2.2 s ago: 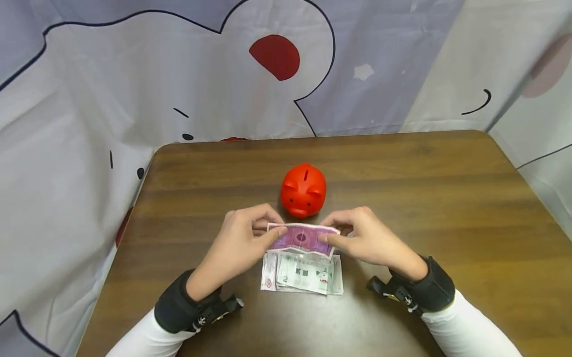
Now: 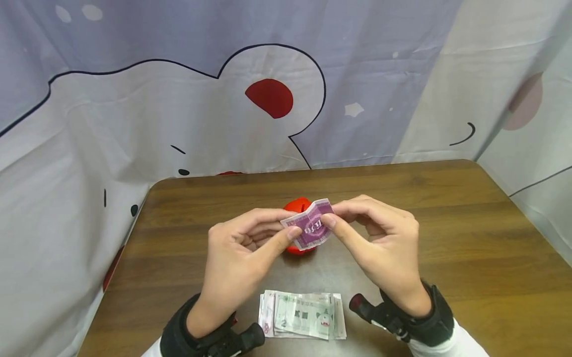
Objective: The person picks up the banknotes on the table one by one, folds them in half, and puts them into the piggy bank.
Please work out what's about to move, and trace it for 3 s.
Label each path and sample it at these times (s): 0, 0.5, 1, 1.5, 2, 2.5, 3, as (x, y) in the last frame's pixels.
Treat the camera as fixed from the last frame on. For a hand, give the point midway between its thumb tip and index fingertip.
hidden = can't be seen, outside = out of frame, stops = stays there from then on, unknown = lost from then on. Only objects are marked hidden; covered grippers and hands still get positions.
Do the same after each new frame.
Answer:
purple banknote: (309, 225) (311, 228) (309, 233) (311, 232) (308, 228) (311, 220) (318, 188)
left hand: (296, 226) (302, 228) (297, 227) (302, 225) (309, 234) (303, 226) (298, 205)
right hand: (322, 214) (306, 227) unknown

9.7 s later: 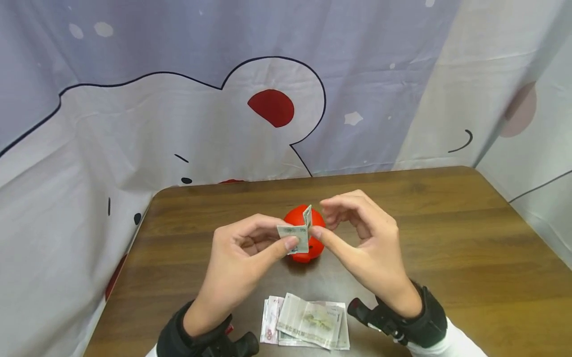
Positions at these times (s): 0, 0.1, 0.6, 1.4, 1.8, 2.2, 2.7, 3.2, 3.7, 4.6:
pale green banknote: (299, 235) (300, 236) (303, 236) (305, 237) (306, 240) (302, 239) (303, 233) (324, 199) (313, 201) (307, 202)
left hand: (293, 235) (294, 237) (294, 234) (297, 241) (300, 238) (296, 237) (296, 231) (297, 215) (299, 222) (302, 225)
right hand: (312, 220) (311, 221) (306, 235) (303, 234) (303, 237) (303, 233) (301, 236) (314, 199) (308, 203) (299, 208)

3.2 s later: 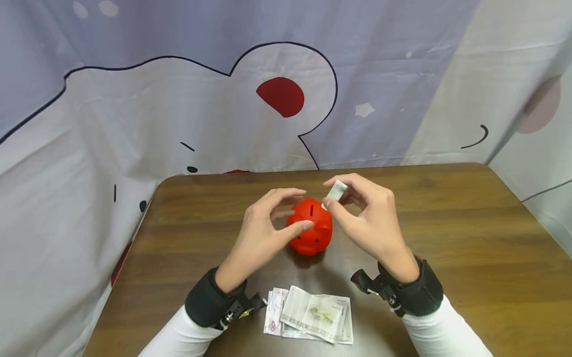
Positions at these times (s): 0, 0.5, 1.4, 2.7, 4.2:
pale green banknote: (334, 193) (321, 195) (315, 196) hidden hidden
right hand: (324, 193) (316, 196) (307, 201) (309, 209) unknown

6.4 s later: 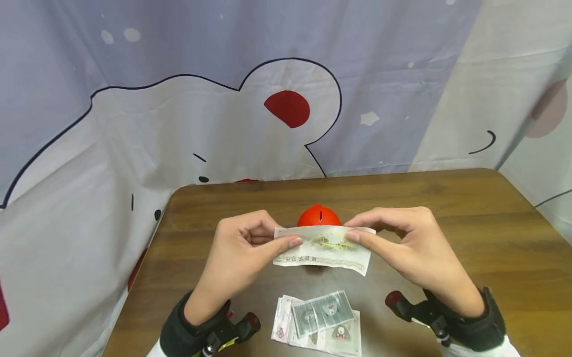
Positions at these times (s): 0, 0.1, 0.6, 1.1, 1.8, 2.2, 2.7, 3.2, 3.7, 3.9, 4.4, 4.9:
cream banknote with yellow-green picture: (323, 248) (323, 245) (324, 229) (322, 234) (314, 227) (316, 238) (312, 236) (310, 240) (309, 237) (312, 239) (316, 244) (318, 247)
left hand: (289, 245) (289, 242) (298, 233) (313, 235) (306, 228) (304, 232) (298, 229) (303, 238) (307, 233) (307, 232) (308, 241) (309, 243)
right hand: (343, 234) (344, 231) (341, 223) (325, 225) (330, 215) (329, 224) (329, 229) (319, 227) (316, 234) (316, 236) (318, 239) (324, 235)

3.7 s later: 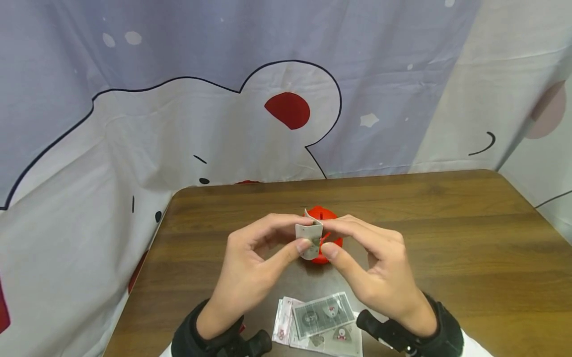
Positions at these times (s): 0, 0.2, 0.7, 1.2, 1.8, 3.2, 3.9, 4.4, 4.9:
cream banknote with yellow-green picture: (309, 237) (313, 239) (316, 244) (318, 247) (312, 240) (316, 242) (319, 242) (316, 243) (312, 241)
left hand: (307, 233) (307, 232) (309, 241) (310, 243) (302, 236) (308, 240) (312, 243) (311, 244) (308, 239)

